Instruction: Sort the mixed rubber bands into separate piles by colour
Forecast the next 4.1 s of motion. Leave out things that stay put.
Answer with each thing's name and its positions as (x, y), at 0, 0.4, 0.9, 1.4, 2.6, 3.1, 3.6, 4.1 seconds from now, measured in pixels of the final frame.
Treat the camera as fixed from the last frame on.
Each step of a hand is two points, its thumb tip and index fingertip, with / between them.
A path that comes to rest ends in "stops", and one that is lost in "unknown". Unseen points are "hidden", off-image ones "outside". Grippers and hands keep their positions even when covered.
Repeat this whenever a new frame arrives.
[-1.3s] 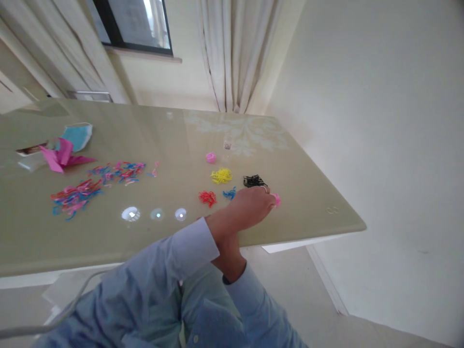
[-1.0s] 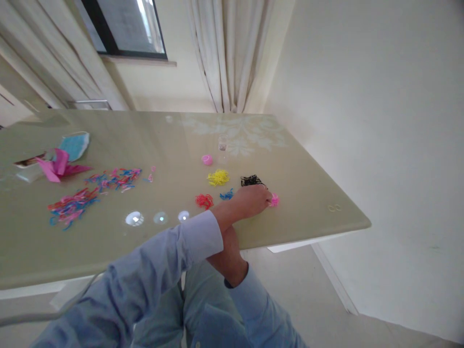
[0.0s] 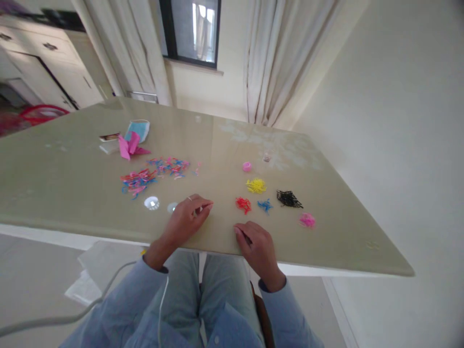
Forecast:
pink rubber band: (196, 170) (196, 170) (198, 171) (199, 172) (194, 176) (181, 174) (211, 190) (264, 205)
left hand: (211, 206)/(214, 207) (190, 208)/(195, 210) (189, 208)/(195, 210) (189, 208)/(194, 211) (188, 207)/(193, 211) (188, 207)/(193, 209) (187, 207)/(190, 209) (187, 208)/(189, 209)
right hand: (237, 229)/(232, 230) (224, 217)/(222, 219) (183, 174)/(181, 173) (200, 173)/(200, 173) (192, 175)/(193, 178) (176, 174)/(184, 183) (205, 194)/(209, 201) (265, 208)/(263, 209)

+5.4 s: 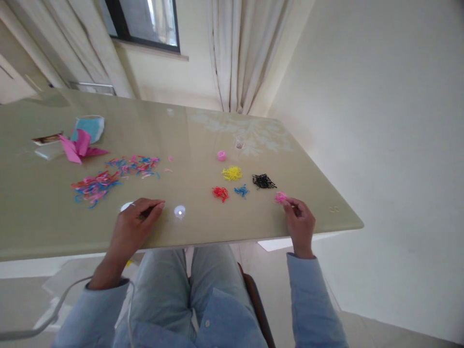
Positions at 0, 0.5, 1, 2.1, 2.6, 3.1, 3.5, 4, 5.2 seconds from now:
pink rubber band: (168, 170) (168, 170) hidden (210, 190) (277, 186) (281, 196) hidden hidden hidden
left hand: (163, 206)/(163, 206) (161, 183)/(165, 181) (161, 171)/(167, 167) (213, 190)/(212, 196) (276, 187)/(274, 190) (274, 195)/(275, 200) (269, 190)/(272, 193) (171, 187)/(173, 188) (158, 206)/(166, 203)
right hand: (286, 202)/(285, 201) (217, 216)/(212, 220) (216, 218)/(212, 220) (214, 218)/(210, 223) (214, 222)/(213, 227) unknown

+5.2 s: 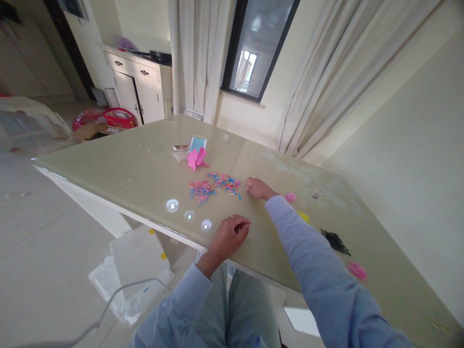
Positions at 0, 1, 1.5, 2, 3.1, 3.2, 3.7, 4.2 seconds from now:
pink rubber band: (246, 185) (279, 213) (335, 258) (371, 277) hidden hidden hidden hidden
left hand: (247, 226)/(252, 226) (246, 221)/(247, 221) (248, 224)/(245, 222) (248, 225)/(242, 221) (247, 224)/(246, 223) (246, 224)/(247, 223) (226, 212)/(229, 211) (202, 196)/(202, 198)
right hand: (245, 189)/(245, 186) (281, 216)/(278, 214) (338, 258)/(332, 259) (374, 276)/(372, 278) (304, 261)/(297, 259) (288, 259)/(281, 258) (284, 256)/(277, 257) (282, 256)/(277, 257)

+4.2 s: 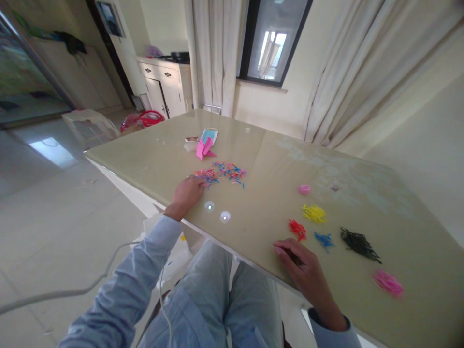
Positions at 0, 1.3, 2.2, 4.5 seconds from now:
pink rubber band: hidden (200, 180) (222, 188) hidden
left hand: (204, 184)/(205, 186) (202, 182)/(203, 185) (223, 189)/(220, 189) (380, 269)/(382, 274)
right hand: (278, 249)/(274, 249) (278, 247)/(274, 248) (278, 248)/(273, 248) (269, 253)/(266, 239)

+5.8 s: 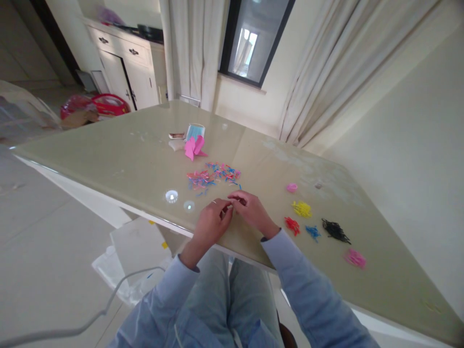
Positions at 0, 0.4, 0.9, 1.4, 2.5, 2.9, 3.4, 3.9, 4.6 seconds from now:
pink rubber band: hidden hidden (203, 184) (210, 182) (333, 232) (353, 253) (361, 265) hidden hidden
left hand: (231, 210)/(234, 211) (231, 212)/(233, 216) (230, 211)/(232, 216) (230, 211)/(234, 213) (233, 210)/(230, 209) (232, 209)/(228, 208) (231, 210)/(228, 208) (234, 210)/(230, 209) (210, 190)/(209, 186)
right hand: (233, 200)/(228, 199) (208, 188)/(206, 186) (205, 185)/(204, 188) (210, 183)/(209, 187) (337, 236)/(335, 241) (359, 256)/(352, 260) (364, 267)/(359, 265) (370, 269)/(366, 268) (282, 243)/(275, 245)

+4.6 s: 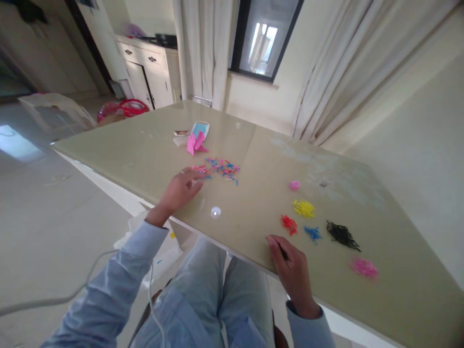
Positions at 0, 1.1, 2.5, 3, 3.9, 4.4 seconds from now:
pink rubber band: hidden (192, 181) (394, 278) (368, 266) hidden hidden
left hand: (202, 182)/(204, 179) (195, 180)/(196, 182) (391, 275)/(381, 280) (362, 261)/(358, 266) (252, 212)/(251, 215) (240, 215)/(241, 219)

